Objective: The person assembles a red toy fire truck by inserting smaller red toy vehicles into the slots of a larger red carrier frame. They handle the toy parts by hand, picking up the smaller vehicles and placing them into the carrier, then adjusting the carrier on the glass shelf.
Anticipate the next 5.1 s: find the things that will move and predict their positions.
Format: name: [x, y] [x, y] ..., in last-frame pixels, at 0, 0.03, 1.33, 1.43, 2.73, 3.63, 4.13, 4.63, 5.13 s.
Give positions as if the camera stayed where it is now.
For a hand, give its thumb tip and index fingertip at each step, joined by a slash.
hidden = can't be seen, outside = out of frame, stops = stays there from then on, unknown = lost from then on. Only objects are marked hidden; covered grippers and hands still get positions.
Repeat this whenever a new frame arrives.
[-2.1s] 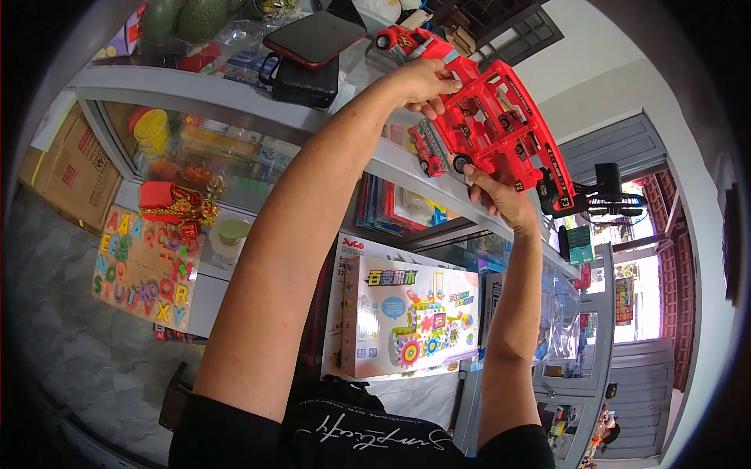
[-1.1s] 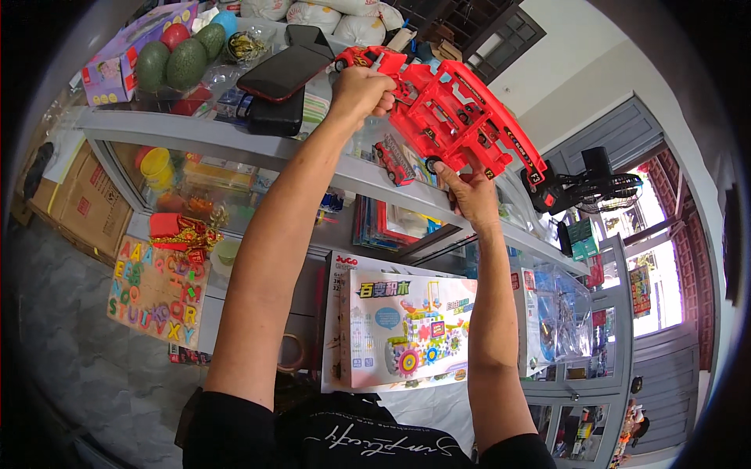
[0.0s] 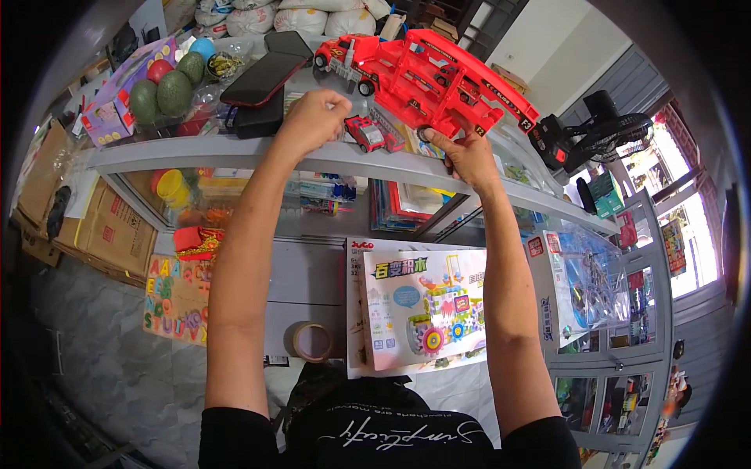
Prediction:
large red toy carrier truck: [425, 80] [424, 80] [451, 77] stops
small red toy truck with grey back: [365, 134] [365, 134] [411, 152] [446, 169] [465, 144] [346, 121] [305, 109] stops
curved grey plastic ramp: hidden hidden [529, 157] [529, 157] [509, 144] [514, 160] [487, 154] [486, 137] [477, 137]
left hand: [356, 106]/[350, 108] [355, 105]/[348, 105] [422, 170]/[400, 126] [452, 186]/[439, 145] [431, 138]/[431, 118] [369, 120]/[352, 100] [332, 106]/[309, 97] stops
right hand: [424, 132]/[445, 112] [424, 132]/[446, 112] [487, 183]/[493, 171] [485, 183]/[490, 170] [506, 158]/[512, 154] [516, 177]/[516, 170] [482, 175]/[486, 167] [485, 155]/[487, 149] [477, 159]/[481, 150]

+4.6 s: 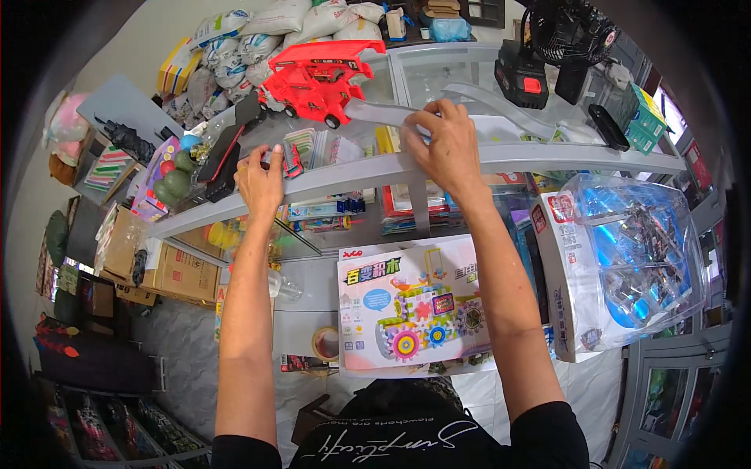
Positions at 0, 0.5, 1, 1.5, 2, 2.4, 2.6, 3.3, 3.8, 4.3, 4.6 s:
small red toy truck with grey back: [268, 158] [267, 158] [264, 161] [369, 136] [415, 137] [464, 130] [450, 132] [440, 127] [386, 114] [368, 114] [360, 111]
curved grey plastic ramp: [390, 116] [390, 119] [409, 121] stops
left hand: [278, 151]/[266, 148] [279, 152]/[261, 145] [283, 155]/[254, 145] [389, 143]/[354, 117] [436, 164]/[400, 114] [437, 158]/[407, 119] [438, 160]/[408, 121] [438, 159]/[404, 118] [343, 140]/[326, 121] [336, 143]/[320, 131] [338, 143]/[321, 132]
right hand: [410, 132]/[411, 124] [411, 139]/[415, 127] [489, 122]/[490, 116] [463, 155]/[464, 149] [420, 155]/[433, 136] [466, 145]/[476, 126] [454, 146]/[464, 124] [442, 140]/[450, 118] [396, 114]/[395, 98] [394, 119]/[383, 111] [384, 120]/[370, 112]

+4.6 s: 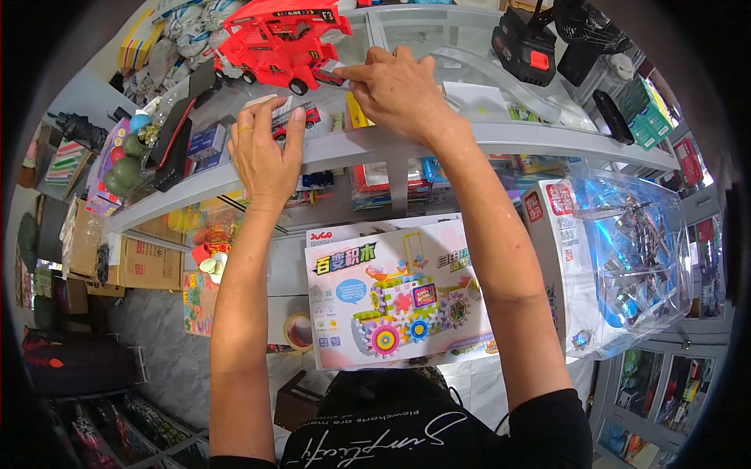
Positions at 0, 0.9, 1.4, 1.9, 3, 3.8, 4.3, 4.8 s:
small red toy truck with grey back: [330, 74] [313, 70] stops
left hand: [303, 113]/[282, 100] [273, 85]/[262, 78] [290, 74]/[279, 61] [301, 75]/[285, 62] [300, 75]/[283, 61] [307, 86]/[285, 63] [305, 87]/[281, 62] [302, 80]/[282, 62]
right hand: [359, 86]/[342, 75] [339, 86]/[321, 66] [353, 88]/[312, 61] [359, 88]/[318, 66] [344, 98]/[321, 66] [330, 75]/[319, 58] [323, 63]/[324, 56] [316, 76]/[326, 62]

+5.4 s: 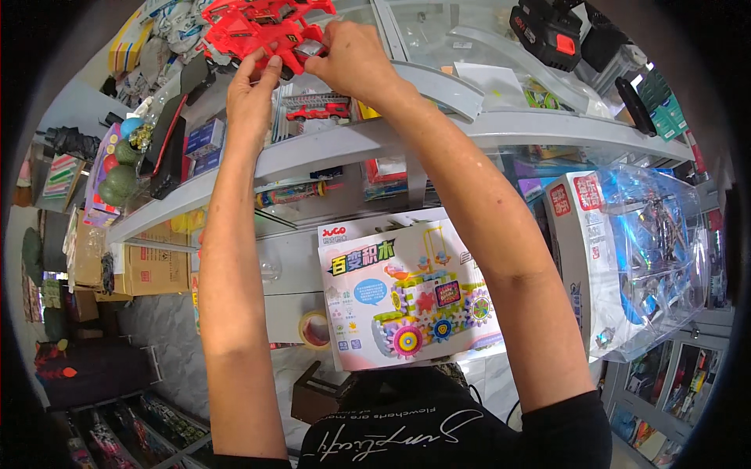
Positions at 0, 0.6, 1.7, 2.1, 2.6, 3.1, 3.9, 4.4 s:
large red toy carrier truck: [261, 28] [257, 33] [264, 23] [271, 24] [281, 42] [267, 40] [267, 35] [269, 16]
left hand: [278, 56]/[275, 47] [278, 57]/[271, 48] [295, 69]/[283, 47] [281, 51]/[272, 52] [277, 44]/[271, 45] [263, 46]/[261, 45] [267, 39]/[264, 43] [271, 44]/[266, 49]
right hand: [308, 60]/[326, 51] [301, 62]/[317, 54] [313, 59]/[322, 43] [316, 57]/[321, 41] [314, 52]/[318, 27] [313, 48]/[317, 23] [314, 50]/[317, 24] [311, 56]/[314, 28]

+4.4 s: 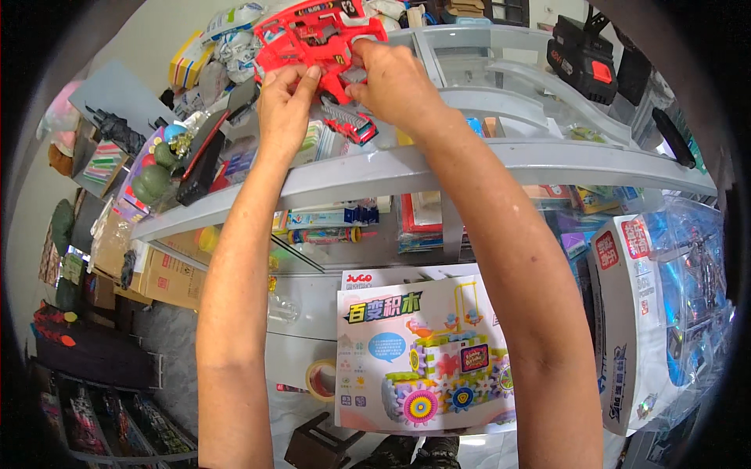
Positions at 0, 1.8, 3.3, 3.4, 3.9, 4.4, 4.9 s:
large red toy carrier truck: [315, 42] [317, 40] [325, 46] [321, 46] [330, 45] stops
small red toy ladder fire truck: [349, 122] [349, 122] [349, 122] [349, 122] [377, 80] [374, 60] [412, 56]
left hand: [314, 70]/[310, 76] [345, 78]/[323, 71] [347, 76]/[318, 65] [344, 75]/[315, 64] [336, 82]/[318, 69] [327, 81]/[315, 69] [330, 78]/[317, 68]
right hand: [352, 85]/[356, 58] [365, 69]/[358, 62] [383, 69]/[383, 64] [376, 93]/[388, 76] [390, 92]/[416, 86] [370, 70]/[379, 56] [440, 70]/[451, 52]

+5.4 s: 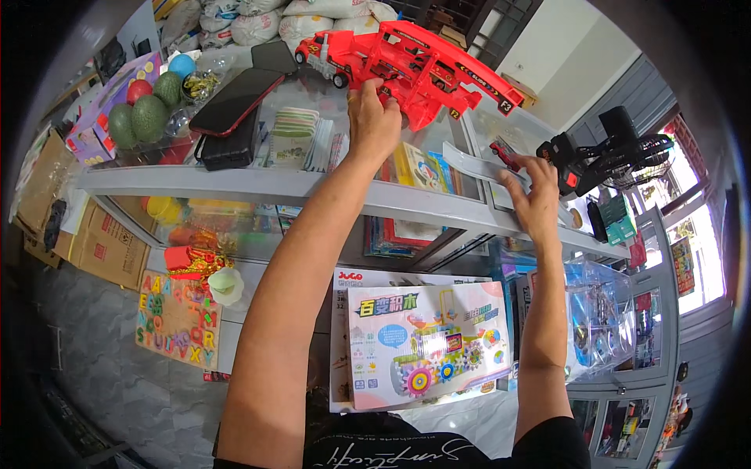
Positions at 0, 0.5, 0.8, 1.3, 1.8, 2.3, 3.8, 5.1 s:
curved grey plastic ramp: [479, 168] [484, 161] [461, 130] [460, 131] [481, 165] [474, 159] [484, 163] [493, 177]
right hand: [506, 175]/[517, 156] [491, 173]/[492, 152] [471, 153]/[472, 131] [470, 161]/[470, 136] [521, 179]/[534, 166] [495, 195]/[504, 177] [516, 193]/[517, 189] [526, 214]/[541, 198]

